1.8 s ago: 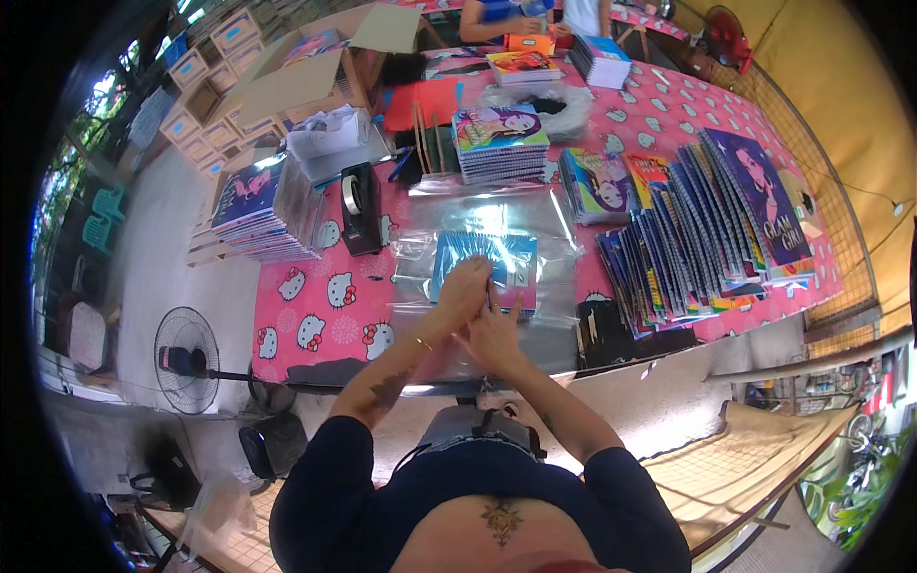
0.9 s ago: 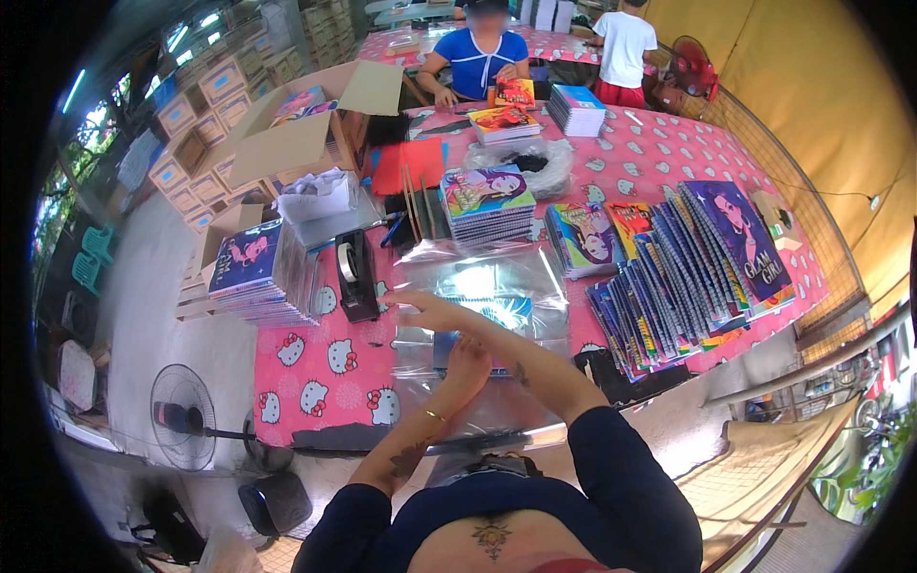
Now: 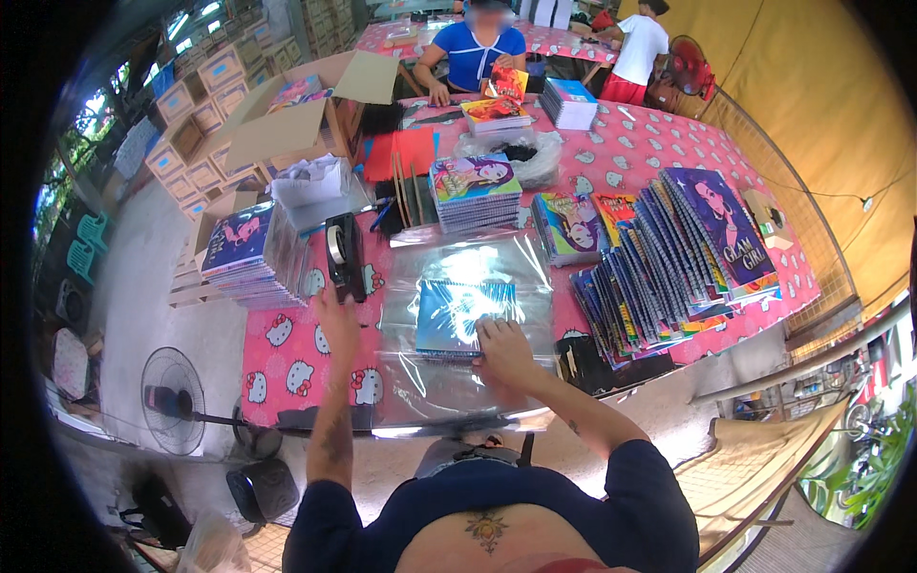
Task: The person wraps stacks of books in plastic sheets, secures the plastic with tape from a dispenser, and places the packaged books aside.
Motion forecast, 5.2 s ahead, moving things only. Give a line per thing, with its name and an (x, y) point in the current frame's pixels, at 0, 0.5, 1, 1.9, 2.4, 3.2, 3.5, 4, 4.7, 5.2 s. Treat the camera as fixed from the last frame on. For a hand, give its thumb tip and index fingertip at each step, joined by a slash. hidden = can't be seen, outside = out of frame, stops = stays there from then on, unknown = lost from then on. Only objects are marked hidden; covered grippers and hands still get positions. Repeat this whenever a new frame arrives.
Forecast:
stack of spiral notebooks with purple cover and blue back: (466, 317) (463, 319) (465, 318) (463, 316) (453, 307) (446, 317) (446, 318) (444, 318) (457, 314) (461, 323)
clear plastic sheet: (466, 312) (463, 314) (465, 314) (463, 313) (453, 294) (442, 307) (442, 310) (442, 295) (455, 284) (459, 301)
left hand: (351, 302)/(336, 290) (334, 295)/(339, 297) (471, 313)/(460, 323) (483, 360)/(483, 347) (428, 324)/(410, 284) (337, 275)/(340, 276) (343, 288)/(342, 284) (392, 281)/(399, 269) (434, 283)/(432, 244) (443, 316)/(443, 290)
right hand: (478, 365)/(481, 325) (476, 365)/(479, 324) (477, 363)/(479, 328) (470, 285)/(481, 280) (481, 309)/(486, 258) (429, 315)/(424, 286) (415, 311)/(412, 273) (480, 294)/(491, 236) (477, 259)/(471, 238) (477, 313)/(470, 289)

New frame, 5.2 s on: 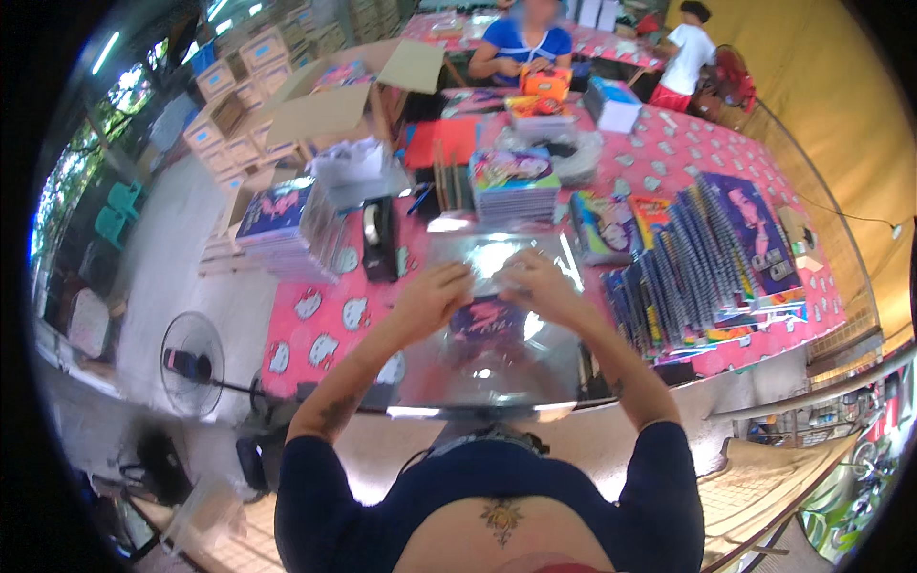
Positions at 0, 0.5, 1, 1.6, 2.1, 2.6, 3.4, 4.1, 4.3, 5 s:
stack of spiral notebooks with purple cover and blue back: (487, 309) (482, 302) (480, 305) (484, 301) (493, 304) (500, 283) (475, 326) (473, 327) (480, 325) (485, 331)
clear plastic sheet: (487, 288) (482, 282) (481, 287) (484, 285) (495, 289) (500, 275) (471, 317) (467, 310) (476, 304) (487, 314)
left hand: (469, 302)/(472, 276) (466, 276)/(465, 257) (360, 254)/(361, 255) (484, 252)/(477, 237) (507, 287)/(495, 246) (463, 310)/(441, 273) (376, 251)/(376, 257) (445, 281)/(454, 265) (444, 277)/(452, 268) (513, 287)/(505, 234)
right hand: (503, 302)/(499, 277) (489, 278)/(490, 255) (491, 264)/(489, 253) (499, 265)/(499, 252) (503, 264)/(514, 240) (532, 304)/(515, 287) (466, 319)/(467, 291) (448, 315)/(448, 278) (507, 330)/(501, 299) (507, 332)/(491, 301)

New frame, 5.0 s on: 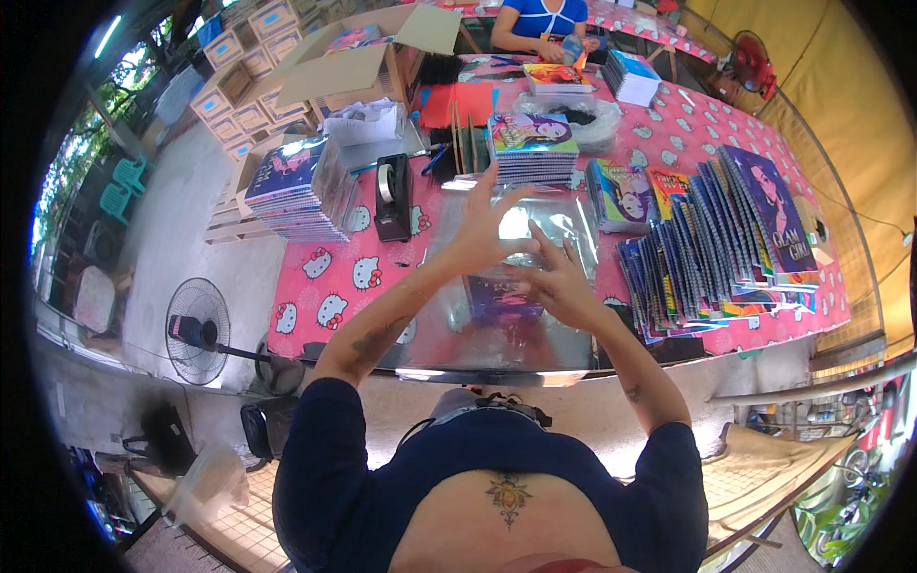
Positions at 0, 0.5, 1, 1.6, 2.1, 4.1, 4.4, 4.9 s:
stack of spiral notebooks with purple cover and blue back: (504, 291) (512, 282) (508, 293) (513, 279) (513, 281) (283, 149) stops
clear plastic sheet: (507, 274) (513, 257) (510, 277) (513, 260) (513, 266) (294, 153) stops
left hand: (535, 247)/(530, 194) (496, 244)/(503, 224) (495, 286)/(510, 259) (517, 240)/(520, 240) (387, 208)/(387, 207) (292, 184)/(280, 191) (495, 286)/(485, 254) (659, 241)/(674, 196)
right hand: (526, 294)/(512, 261) (529, 214)/(539, 184) (530, 285)/(526, 268) (531, 251)/(530, 233) (536, 249)/(533, 237) (497, 316)/(507, 267) (536, 295)/(548, 260) (780, 300)/(802, 283)

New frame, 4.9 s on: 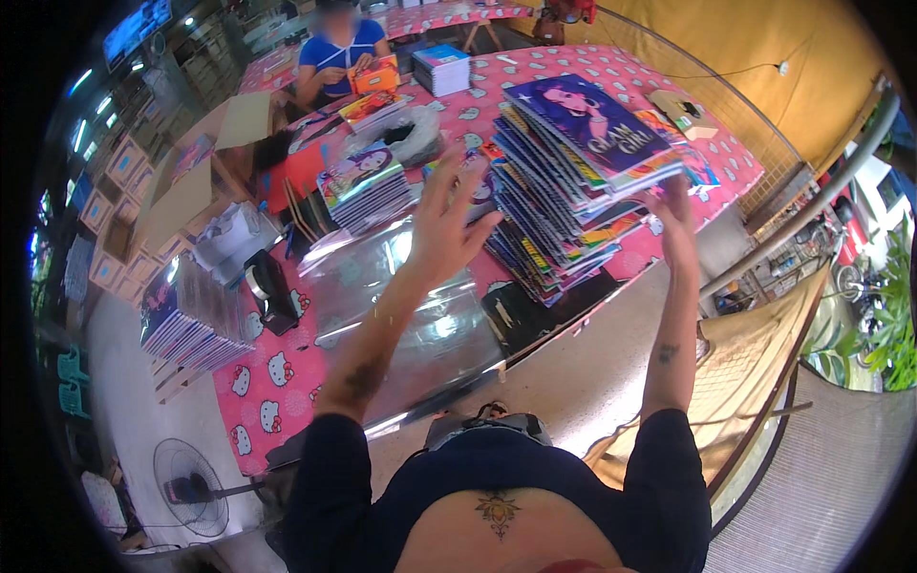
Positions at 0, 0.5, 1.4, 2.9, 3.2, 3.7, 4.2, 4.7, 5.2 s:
stack of spiral notebooks with purple cover and blue back: (587, 132) (583, 137) (588, 132) (394, 317) (389, 312) (339, 312) (391, 307) stops
left hand: (484, 215)/(471, 167) (515, 176)/(541, 117) (556, 122)/(548, 68) (378, 326)/(330, 279) (421, 338)/(375, 279) (331, 324)/(313, 318) (373, 310)/(375, 325) (373, 385)/(366, 377) (333, 336)/(333, 329)
right hand: (648, 197)/(669, 166) (610, 181)/(634, 156) (603, 147)/(621, 124) (418, 338)/(426, 285) (415, 337)/(421, 290) (443, 357)/(445, 306) (448, 367)/(458, 320) (468, 375)/(464, 363) (447, 284)/(444, 262)

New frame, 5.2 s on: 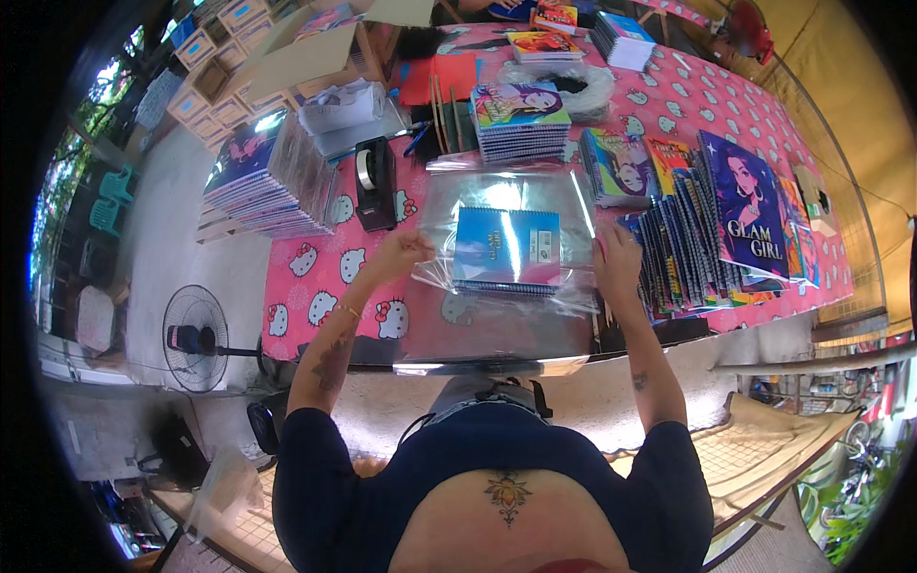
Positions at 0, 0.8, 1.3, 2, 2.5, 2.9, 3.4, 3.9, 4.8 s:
left hand: (434, 255)/(435, 247) (420, 226)/(425, 231) (507, 189)/(510, 177) (503, 231)/(505, 218) (502, 254)/(504, 247) (502, 257)/(505, 244) (454, 256)/(445, 233) (366, 226)/(371, 228) (506, 272)/(487, 264)
right hand: (577, 259)/(583, 237) (481, 302)/(491, 269) (481, 296)/(492, 264) (470, 294)/(484, 255) (515, 255)/(517, 231) (593, 271)/(599, 249) (524, 300)/(528, 259) (525, 301)/(526, 259) (513, 261)/(520, 242)

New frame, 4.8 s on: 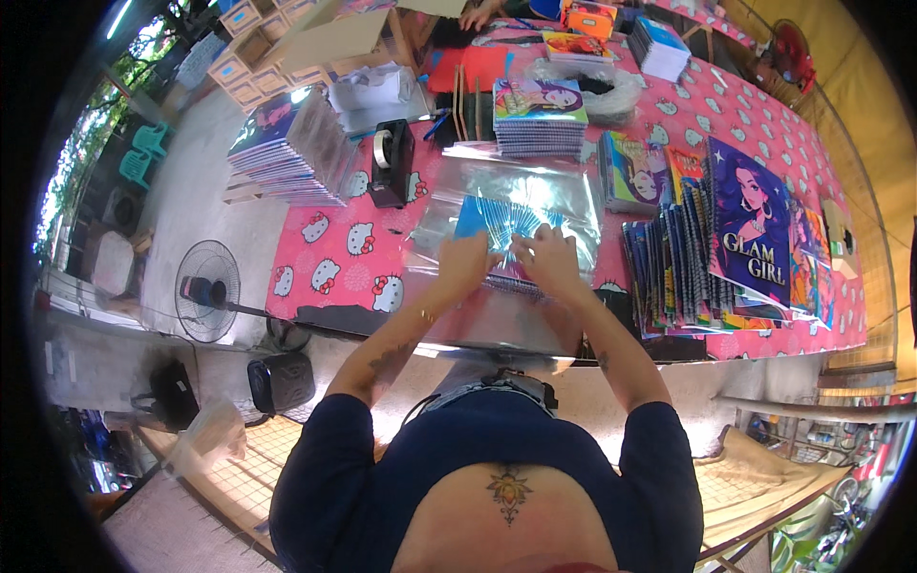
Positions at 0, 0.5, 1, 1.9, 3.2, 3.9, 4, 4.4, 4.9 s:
stack of spiral notebooks with purple cover and blue back: (506, 244) (495, 237) (471, 234) (456, 232) (482, 239) (492, 229) (490, 231) (487, 234) (495, 225)
clear plastic sheet: (506, 238) (499, 223) (474, 219) (461, 214) (494, 214) (497, 202) (497, 204) (492, 210) (496, 203)
left hand: (504, 262)/(487, 252) (440, 224)/(447, 211) (381, 178)/(383, 180) (431, 184)/(438, 170) (507, 205)/(513, 182) (467, 201)/(482, 177) (466, 213)/(480, 181) (468, 224)/(479, 193) (419, 170)/(412, 160)
right hand: (513, 252)/(523, 234) (562, 185)/(551, 201) (484, 246)/(487, 219) (430, 216)/(440, 182) (511, 251)/(491, 222) (527, 210)/(520, 171) (524, 236)/(520, 176) (514, 229)/(516, 214) (517, 195)/(522, 185)

